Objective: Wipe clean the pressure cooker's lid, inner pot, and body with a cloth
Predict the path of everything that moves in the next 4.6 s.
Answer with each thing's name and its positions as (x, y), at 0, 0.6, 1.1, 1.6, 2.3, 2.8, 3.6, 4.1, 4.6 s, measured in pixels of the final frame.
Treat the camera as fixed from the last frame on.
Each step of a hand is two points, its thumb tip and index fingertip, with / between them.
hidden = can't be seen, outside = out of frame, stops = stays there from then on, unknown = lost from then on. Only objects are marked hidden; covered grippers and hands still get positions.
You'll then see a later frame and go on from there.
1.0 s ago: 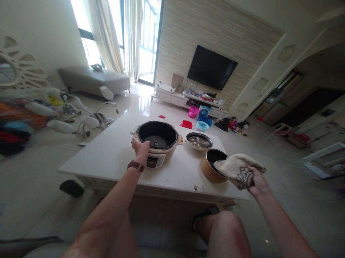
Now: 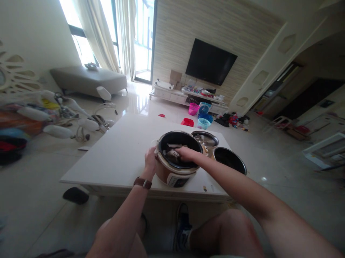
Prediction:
beige patterned cloth: (174, 153) (174, 155) (175, 158) (165, 145) (192, 152) (172, 155) (192, 149) (168, 147) (189, 149)

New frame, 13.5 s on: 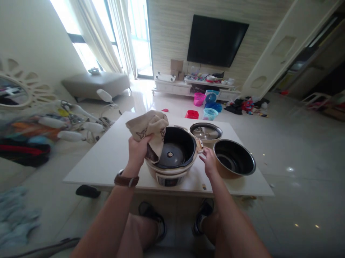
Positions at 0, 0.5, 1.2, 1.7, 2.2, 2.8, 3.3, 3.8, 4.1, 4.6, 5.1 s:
beige patterned cloth: (150, 131) (178, 149) (176, 146) (173, 147) (193, 145) (158, 157) (171, 158) (162, 154) (157, 152) (175, 137) (157, 151)
left hand: (153, 134)/(149, 130) (174, 152)/(176, 149) (177, 147)/(177, 145) (170, 145)/(175, 142) (184, 152)/(194, 144) (150, 151)/(160, 150) (166, 161)/(176, 157) unknown

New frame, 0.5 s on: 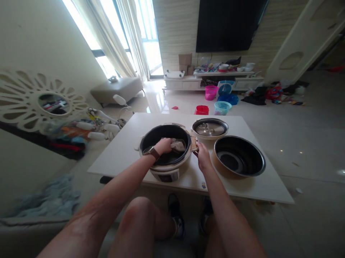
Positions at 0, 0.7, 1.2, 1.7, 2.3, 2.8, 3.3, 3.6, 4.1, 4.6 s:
beige patterned cloth: (176, 146) (174, 143) (166, 145) (186, 143) (151, 154) (164, 155) (157, 152) (154, 150) (170, 135) (154, 149)
left hand: (171, 149)/(173, 147) (174, 145)/(175, 142) (163, 143)/(170, 140) (176, 150)/(188, 141) (143, 149)/(154, 148) (158, 158)/(169, 155) unknown
right hand: (197, 142)/(194, 143) (197, 144)/(196, 146) (198, 146)/(197, 146) (198, 147)/(197, 147) (198, 149)/(197, 148) (198, 149)/(197, 148) (197, 149)/(197, 149) stops

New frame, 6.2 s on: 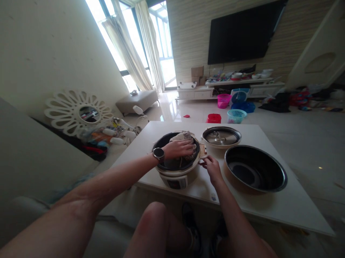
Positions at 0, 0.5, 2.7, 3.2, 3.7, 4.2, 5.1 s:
beige patterned cloth: (184, 143) (174, 156) hidden (138, 163) stops
copper-colored inner pot: (255, 169) (255, 169) (255, 169) (255, 169) (263, 181) (264, 133) (180, 141)
left hand: (186, 151)/(191, 155) (166, 157)/(169, 157) unknown
right hand: (203, 157)/(202, 159) (202, 157)/(201, 159) (215, 167)/(213, 164) (277, 183)/(282, 190) (291, 200)/(304, 199) (324, 162)/(336, 155) (205, 145)/(207, 140)

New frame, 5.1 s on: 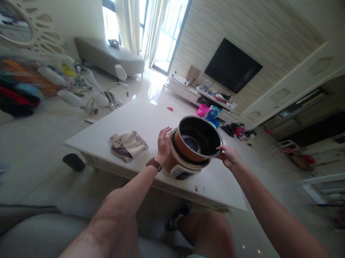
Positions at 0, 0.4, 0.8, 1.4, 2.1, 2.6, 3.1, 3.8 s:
copper-colored inner pot: (198, 139) (195, 141) (194, 143) (191, 145) stops
pressure cooker lid: (211, 143) (211, 143) (211, 143) (211, 143) (211, 143) (214, 146) (217, 148) (270, 200)
left hand: (168, 133)/(173, 129) (169, 133)/(174, 131) (171, 133)/(176, 132) (173, 134)/(176, 134) (174, 136)/(174, 132) (173, 134)/(173, 132) (169, 132)/(171, 129) (223, 197)/(222, 186)
right hand: (215, 149)/(219, 146) (212, 149)/(216, 147) (212, 149)/(213, 148) (208, 153)/(209, 155) (216, 151)/(219, 155) unknown

